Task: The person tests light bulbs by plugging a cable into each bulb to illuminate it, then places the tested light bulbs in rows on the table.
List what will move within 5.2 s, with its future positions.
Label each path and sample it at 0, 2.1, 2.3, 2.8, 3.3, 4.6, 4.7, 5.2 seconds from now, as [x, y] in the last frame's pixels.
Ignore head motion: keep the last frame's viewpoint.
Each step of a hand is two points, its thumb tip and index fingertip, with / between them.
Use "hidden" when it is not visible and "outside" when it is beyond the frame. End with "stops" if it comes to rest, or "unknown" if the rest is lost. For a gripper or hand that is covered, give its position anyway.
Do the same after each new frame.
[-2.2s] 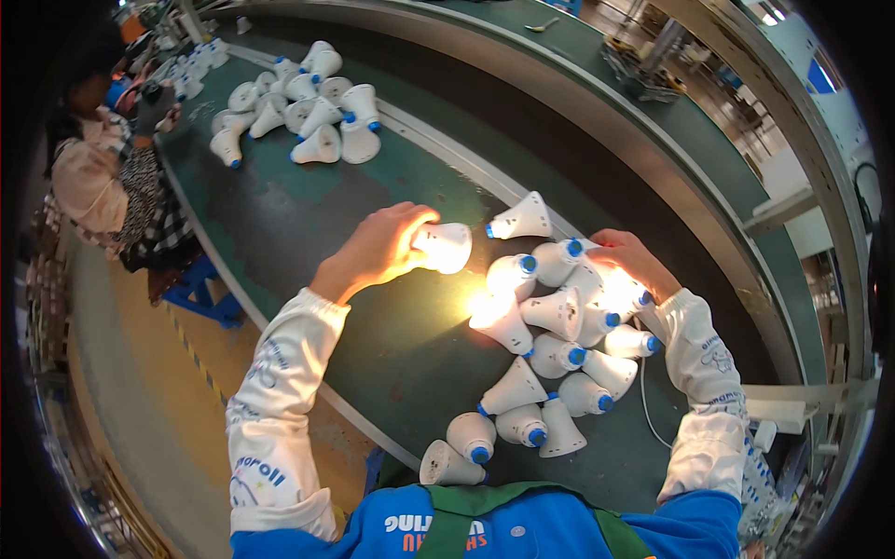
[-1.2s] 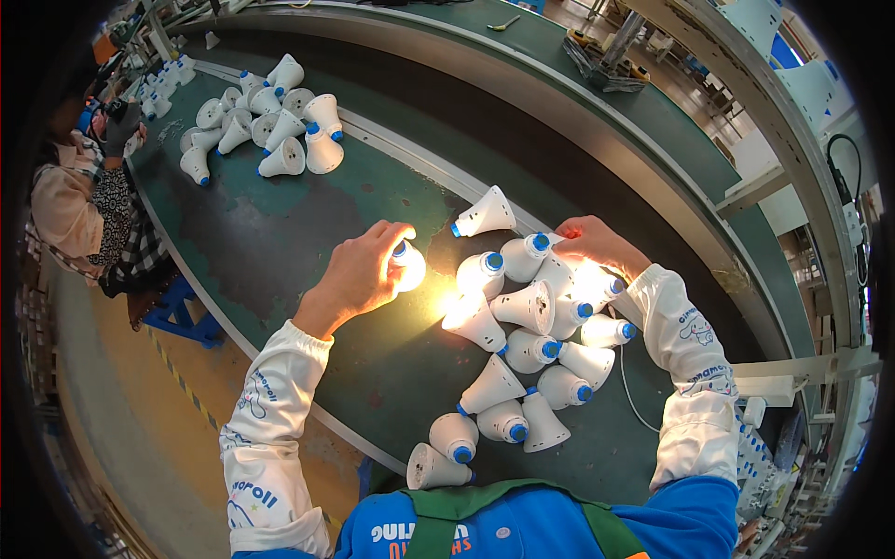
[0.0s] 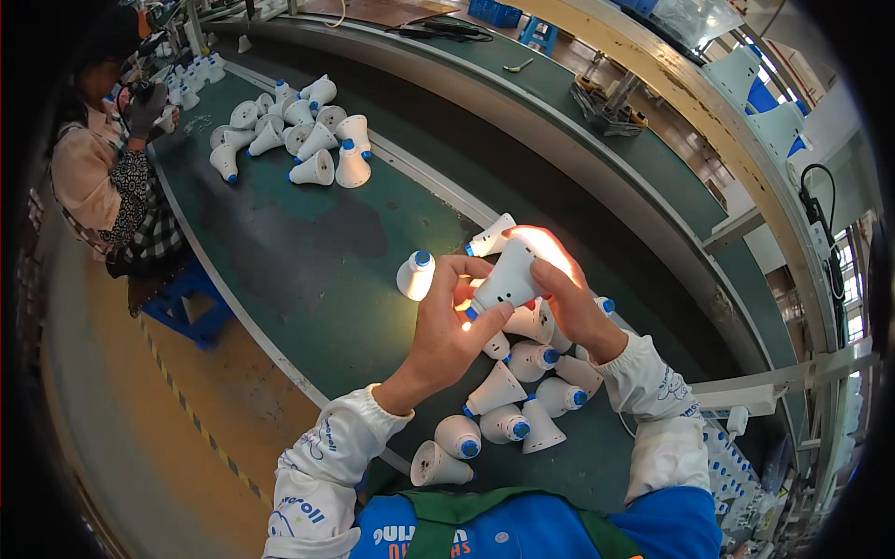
white bulb with blue cap: [415, 275] [425, 265] [426, 259] [425, 261] [421, 270] stops
white bulb with blue cap: [509, 277] [620, 415] [605, 413] [603, 411] [607, 417] stops
white bulb with blue cap: [485, 332] [485, 332] [485, 332] [485, 332] [493, 335] [443, 347] [446, 347] [440, 340]
left hand: [504, 303]/[483, 270] [432, 276]/[415, 232] [439, 267]/[420, 233] [433, 266]/[417, 235] [463, 336]/[493, 317] [432, 352]/[449, 333] [436, 349]/[447, 328] [429, 345]/[442, 327]
right hand: [530, 268]/[502, 241] [610, 431]/[637, 412] [602, 426]/[625, 409] [597, 420]/[628, 388] [605, 426]/[641, 398] [593, 454]/[623, 429] [594, 460]/[623, 438] [601, 484]/[628, 464]

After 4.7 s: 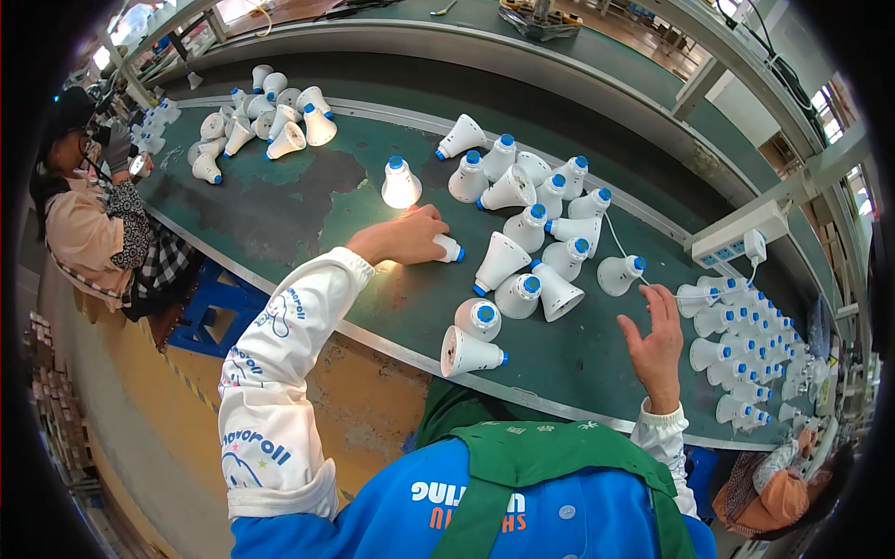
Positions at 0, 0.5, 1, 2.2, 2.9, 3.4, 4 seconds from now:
white bulb with blue cap: [445, 249] [439, 246] [457, 229] [541, 274] [461, 219] [462, 222] [453, 210]
white bulb with blue cap: hidden hidden hidden [360, 121] [360, 121] [360, 121] [370, 99]
left hand: [435, 252]/[442, 234] [428, 251]/[438, 235] [438, 246]/[453, 210] [520, 300]/[556, 231] [474, 240]/[449, 195] [301, 211]/[269, 209] [229, 208]/[221, 213]
right hand: [623, 322]/[643, 289] [640, 349]/[660, 320] [610, 333]/[627, 296] [553, 296]/[529, 235] [513, 236]/[516, 193] [478, 227]/[469, 205] [411, 149]/[416, 125]

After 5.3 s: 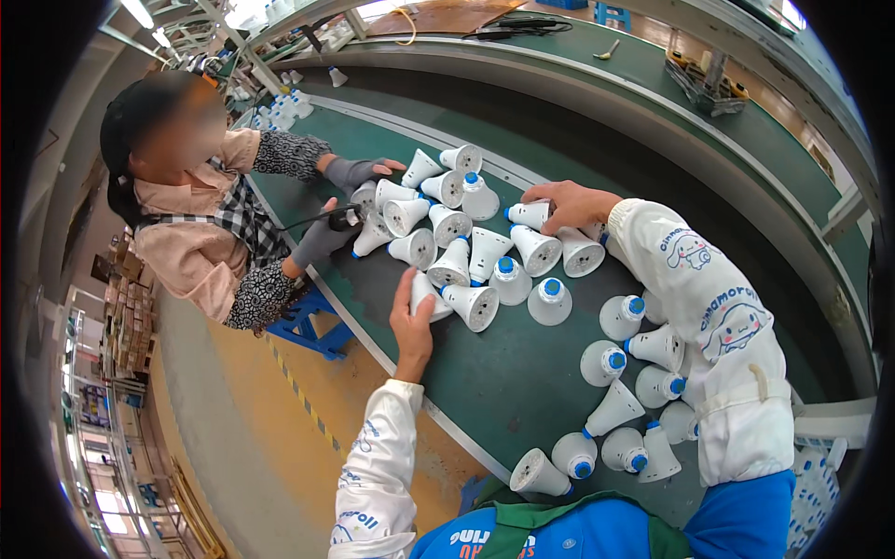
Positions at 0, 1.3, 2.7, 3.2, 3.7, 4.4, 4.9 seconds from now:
white bulb with blue cap: [720, 451] [720, 451] [720, 451] [720, 451] [716, 448] [692, 482] [692, 483]
white bulb with blue cap: [538, 474] [538, 474] [560, 463] stops
white bulb with blue cap: [530, 214] [598, 257] hidden hidden hidden hidden hidden
white bulb with blue cap: [427, 296] [469, 342] [469, 342] [469, 342] hidden hidden hidden
white bulb with blue cap: [471, 305] [513, 354] [513, 354] [513, 354] hidden hidden hidden
white bulb with blue cap: [509, 281] [527, 324] [527, 324] [527, 324] hidden hidden hidden
white bulb with blue cap: [579, 252] [597, 296] hidden hidden hidden hidden hidden
white bulb with blue cap: [536, 249] [560, 300] [560, 300] [560, 300] hidden hidden hidden
white charging cable: [739, 459] [739, 459] [739, 459] [750, 482] [740, 527] stops
left hand: [431, 299]/[414, 269] [423, 251]/[419, 238] [552, 472]/[573, 437] [597, 523]/[605, 523] [716, 447]/[747, 433] [699, 482]/[709, 469] [698, 484]/[710, 471]
right hand: [546, 235]/[524, 205] [626, 274]/[626, 260] [745, 419]/[755, 404] [779, 399]/[774, 396] [674, 541]/[659, 544] [690, 498]/[678, 498] [690, 499]/[677, 499]

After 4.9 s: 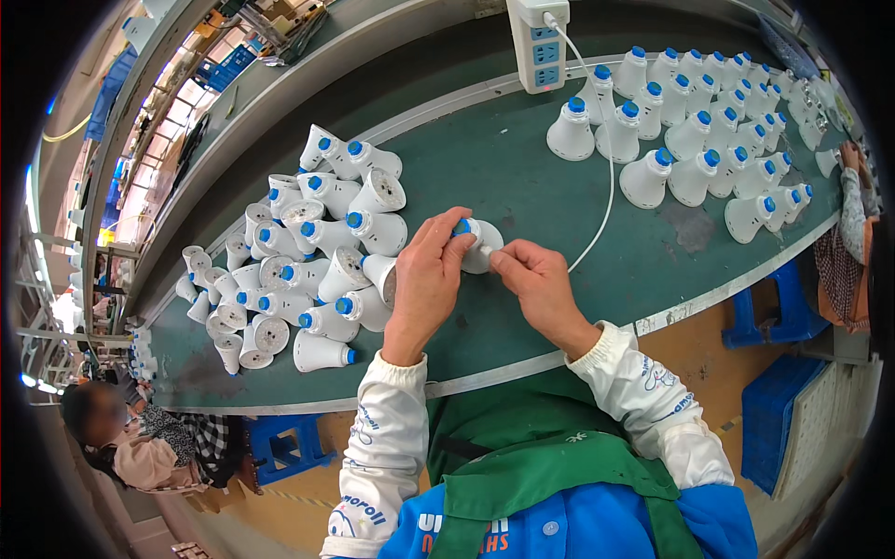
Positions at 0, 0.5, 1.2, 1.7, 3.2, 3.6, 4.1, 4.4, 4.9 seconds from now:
white charging cable: [611, 196] [611, 189] [617, 173] [616, 170] [639, 213] [632, 209] stops
left hand: [466, 237]/[464, 216] [469, 238]/[467, 216] [472, 240]/[469, 217] [468, 236]/[467, 214] [476, 247]/[471, 221] stops
right hand: [495, 254]/[493, 269] [494, 257]/[492, 272] [495, 250]/[502, 266] [498, 237]/[507, 251] [564, 300]/[582, 311] [563, 311]/[581, 320] stops

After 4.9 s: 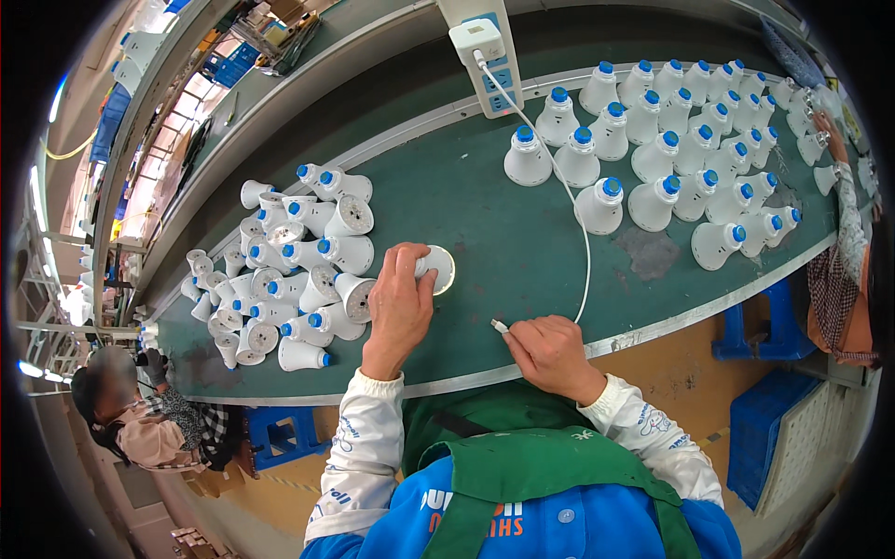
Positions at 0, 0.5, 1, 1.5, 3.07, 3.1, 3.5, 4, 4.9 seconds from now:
white bulb with blue cap: [434, 268] [476, 243] [556, 207] stops
white bulb with blue cap: [256, 194] [256, 194] [256, 194] [280, 191] [469, 275] stops
white charging cable: [583, 231] [581, 227] [591, 220] [603, 231] [582, 230] [582, 229] [580, 225] [578, 220] [586, 225]
left hand: [432, 274]/[422, 252] [472, 256]/[463, 221] [337, 208]/[332, 186] [266, 196]/[281, 185] [455, 268]/[459, 244] stops
right hand: [507, 336]/[526, 345] [509, 341]/[525, 348] [520, 340]/[529, 346] [527, 346]/[533, 346] [479, 288]/[481, 292] [479, 288]/[481, 292] [475, 278]/[480, 286] [488, 279]/[498, 288] [516, 296]/[524, 306]

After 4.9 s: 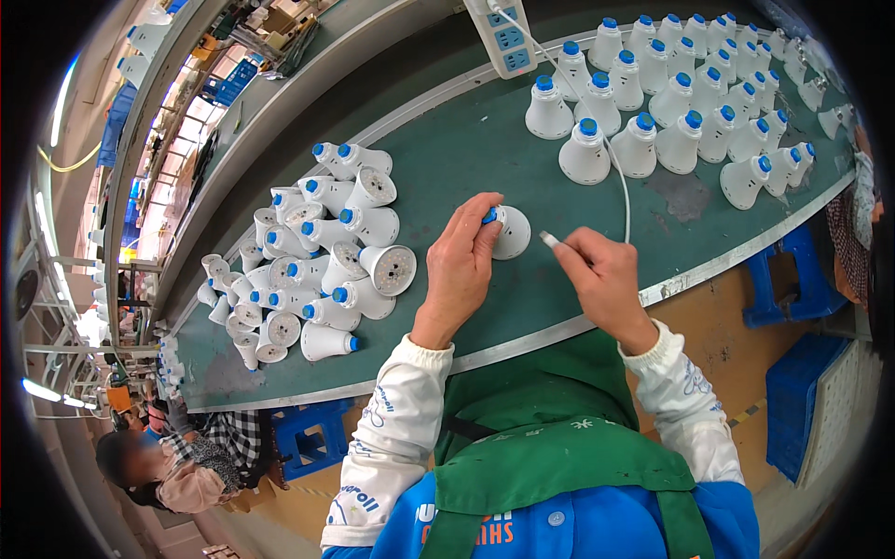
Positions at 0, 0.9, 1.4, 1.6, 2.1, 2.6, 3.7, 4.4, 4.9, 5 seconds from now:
white bulb with blue cap: [508, 231] [508, 230] [505, 230] [518, 230] [552, 141] [529, 137] stops
white bulb with blue cap: [389, 267] [389, 267] [389, 267] [389, 267] [389, 267] [389, 267] [485, 232] [475, 231] stops
white charging cable: [618, 168] [632, 184] [628, 176] [639, 205] [635, 197] [629, 181] [614, 169] [606, 171] stops
left hand: [496, 223]/[494, 198] [505, 233]/[485, 199] [508, 237]/[492, 201] [512, 236]/[497, 204] [547, 142]/[534, 109] [462, 199]/[453, 143] [482, 240]/[503, 190] [473, 224]/[467, 203] stops
right hand: [556, 248]/[565, 260] [573, 274]/[586, 282] [574, 277]/[588, 285] [587, 280]/[592, 286] [583, 281]/[589, 286] [579, 278]/[587, 283] [525, 244]/[533, 253] [506, 241]/[513, 247] stops

